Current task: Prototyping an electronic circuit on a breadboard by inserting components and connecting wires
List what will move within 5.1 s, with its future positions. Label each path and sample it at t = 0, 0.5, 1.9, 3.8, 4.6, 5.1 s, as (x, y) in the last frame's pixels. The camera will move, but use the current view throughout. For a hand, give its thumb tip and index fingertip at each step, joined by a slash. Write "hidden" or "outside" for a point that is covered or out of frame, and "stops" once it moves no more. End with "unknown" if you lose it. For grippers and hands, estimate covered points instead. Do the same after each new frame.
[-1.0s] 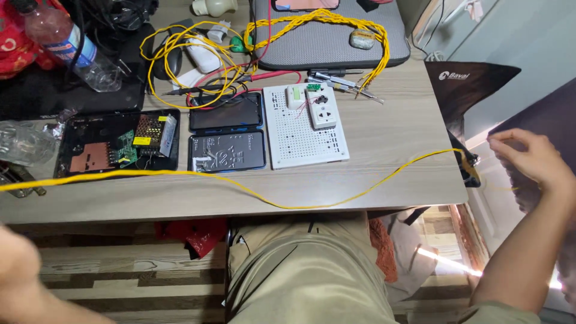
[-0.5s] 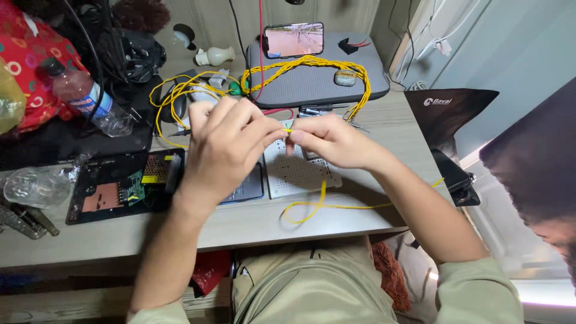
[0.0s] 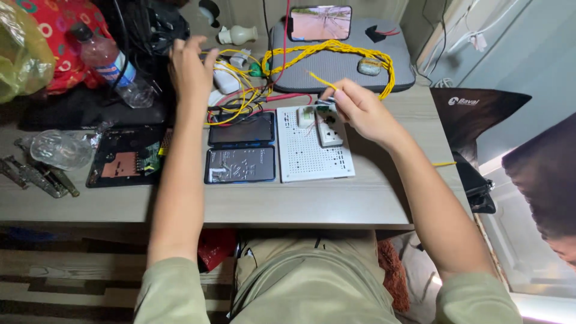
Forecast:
yellow wire: (324, 82) (320, 91) (344, 101) (463, 253) (508, 227) (525, 217)
yellow wire: (234, 76) (235, 48) (302, 132) (404, 216) (378, 247) (349, 220)
left hand: (217, 54)/(207, 40) (184, 34)/(185, 37) (283, 99)/(288, 86) (270, 82)/(271, 82) (176, 258)/(191, 250) (226, 183)/(224, 179)
right hand: (334, 96)/(323, 104) (328, 103)/(329, 112) (324, 125)/(353, 121) (532, 159)/outside unknown

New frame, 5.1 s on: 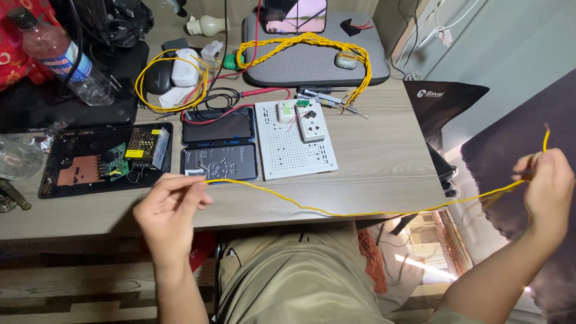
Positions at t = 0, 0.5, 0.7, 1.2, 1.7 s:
yellow wire: (491, 200) (404, 154) (318, 196) (311, 205) (311, 200)
yellow wire: (333, 214) (365, 211) (309, 193) (308, 203) (308, 198)
left hand: (202, 184)/(200, 180) (308, 207)/(304, 201) (322, 203)/(315, 201) (310, 204)/(306, 206) (312, 198)/(305, 200)
right hand: (546, 156)/(532, 171) (412, 159)/(395, 164) (325, 203)/(332, 209) (320, 208)/(327, 224) (317, 206)/(321, 227)

